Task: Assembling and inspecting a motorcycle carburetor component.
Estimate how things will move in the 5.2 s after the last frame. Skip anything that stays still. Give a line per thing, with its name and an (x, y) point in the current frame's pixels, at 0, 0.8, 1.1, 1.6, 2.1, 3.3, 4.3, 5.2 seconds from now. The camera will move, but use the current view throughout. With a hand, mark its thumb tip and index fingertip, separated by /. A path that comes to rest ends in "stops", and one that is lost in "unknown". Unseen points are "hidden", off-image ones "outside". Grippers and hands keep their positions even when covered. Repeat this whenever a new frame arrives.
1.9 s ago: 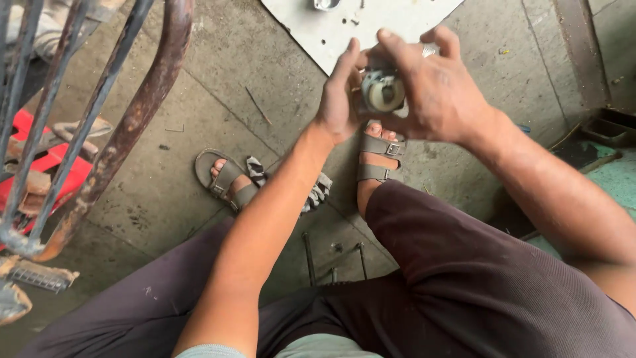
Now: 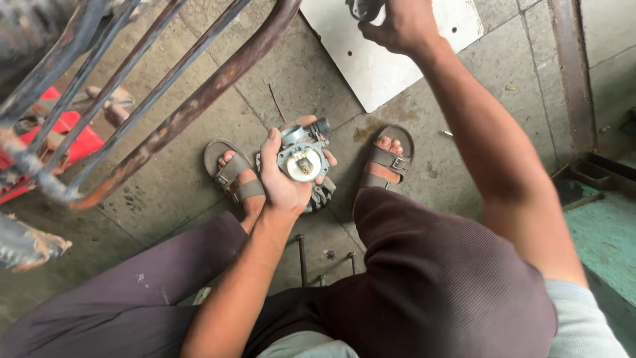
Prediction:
carburetor body: (302, 156) (285, 308) (278, 308) outside outside (290, 326) (285, 331) (281, 335)
round metal float bowl: (365, 8) outside outside outside outside outside outside outside
left hand: (270, 128)/(313, 119) (241, 295)/(286, 268) (233, 295)/(276, 268) (228, 338)/(285, 326) (244, 342)/(299, 340) (250, 323)/(295, 291) (230, 338)/(280, 295) outside/(279, 292)
right hand: (368, 32)/(370, 10) outside outside outside outside/(394, 348) (328, 350)/outside (302, 350)/(292, 348) (333, 341)/(334, 323)

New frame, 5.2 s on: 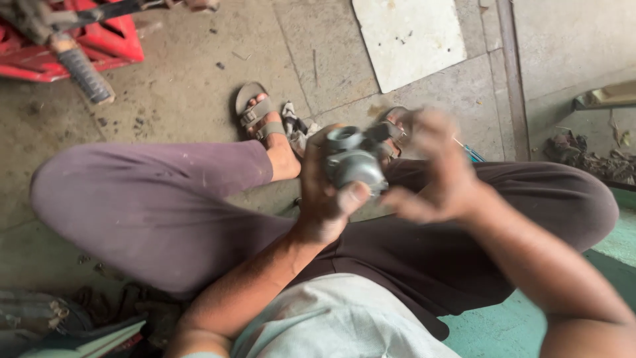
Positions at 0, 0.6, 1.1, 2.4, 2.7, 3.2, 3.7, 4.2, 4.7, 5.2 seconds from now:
carburetor body: (352, 151) (335, 98) (330, 91) (341, 127) (343, 126) (344, 128) (345, 128) (346, 130) (348, 129) (341, 126)
round metal float bowl: (358, 174) (332, 116) (335, 109) (346, 146) (348, 146) (349, 148) (350, 148) (351, 150) (352, 148) (345, 144)
small screw: (402, 42) (402, 42) hidden (373, 143) (375, 144) (376, 144) (377, 144) (376, 148) (375, 148) hidden
left hand: (362, 187)/(345, 128) (330, 116)/(315, 75) (336, 109)/(314, 76) (350, 148)/(336, 111) (351, 150)/(339, 110) (353, 151)/(339, 113) (354, 151)/(340, 113) (354, 153)/(341, 114) (356, 151)/(340, 114) (348, 145)/(336, 113)
right hand: (382, 186)/(405, 129) (418, 36)/(422, 30) (414, 40)/(414, 41) (372, 163)/(378, 153) (371, 164)/(380, 153) (373, 165)/(382, 154) (375, 166)/(382, 152) (371, 167)/(379, 156) (363, 174)/(378, 159) (396, 112)/(400, 106)

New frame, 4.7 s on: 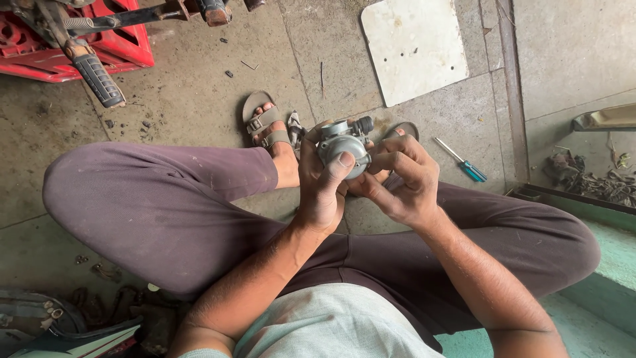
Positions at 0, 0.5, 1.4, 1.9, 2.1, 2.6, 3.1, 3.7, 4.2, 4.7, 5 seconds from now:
carburetor body: (342, 137) (336, 134) (348, 114) (344, 135) (343, 141) (341, 141) (342, 132) (347, 103) (343, 110) (343, 117) (342, 118)
round metal float bowl: (345, 155) (339, 151) (349, 131) (350, 151) (350, 157) (348, 155) (342, 149) (346, 120) (355, 122) (352, 131) (351, 131)
small screw: (415, 51) hidden hidden (340, 141) (332, 153) hidden hidden hidden hidden hidden hidden
blue-handled screwdriver: (462, 162) (462, 162) (462, 162) (462, 162) (462, 162) (462, 162) (462, 162) (457, 139) (481, 109) (418, 165) (423, 163)
left hand: (348, 158)/(336, 123) (341, 152)/(331, 122) (356, 131)/(341, 104) (373, 157)/(340, 116) (371, 160)/(339, 120) (372, 160)/(341, 121) (350, 149)/(338, 119) (355, 117)/(340, 91) (364, 122)/(336, 92) (366, 132)/(333, 98) (365, 132)/(332, 98)
right hand: (356, 181)/(370, 166) (390, 124)/(394, 119) (411, 41)/(408, 42) (356, 144)/(348, 137) (352, 148)/(341, 141) (354, 140)/(351, 140) (461, 58)/(462, 53) (470, 144)/(470, 145) (529, 141)/(523, 103) (480, 179)/(481, 142) (485, 177)/(488, 140)

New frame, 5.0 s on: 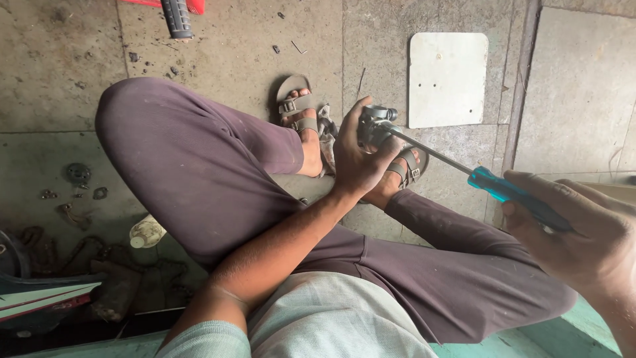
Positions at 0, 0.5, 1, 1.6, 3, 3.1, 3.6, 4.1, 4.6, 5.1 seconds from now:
blue-handled screwdriver: (474, 175) (481, 178) (470, 164) (475, 146) (471, 139) (470, 141) (479, 146) (473, 148) (474, 157) (483, 145)
right hand: (506, 203)/(517, 171) (510, 213)/(506, 182) (533, 195)/(548, 179) (520, 162)/(552, 152) (513, 158)/(546, 143) (510, 161)/(542, 153) (505, 169)/(535, 158) (502, 174)/(530, 166) (487, 183)/(494, 155) (481, 156)/(499, 150)

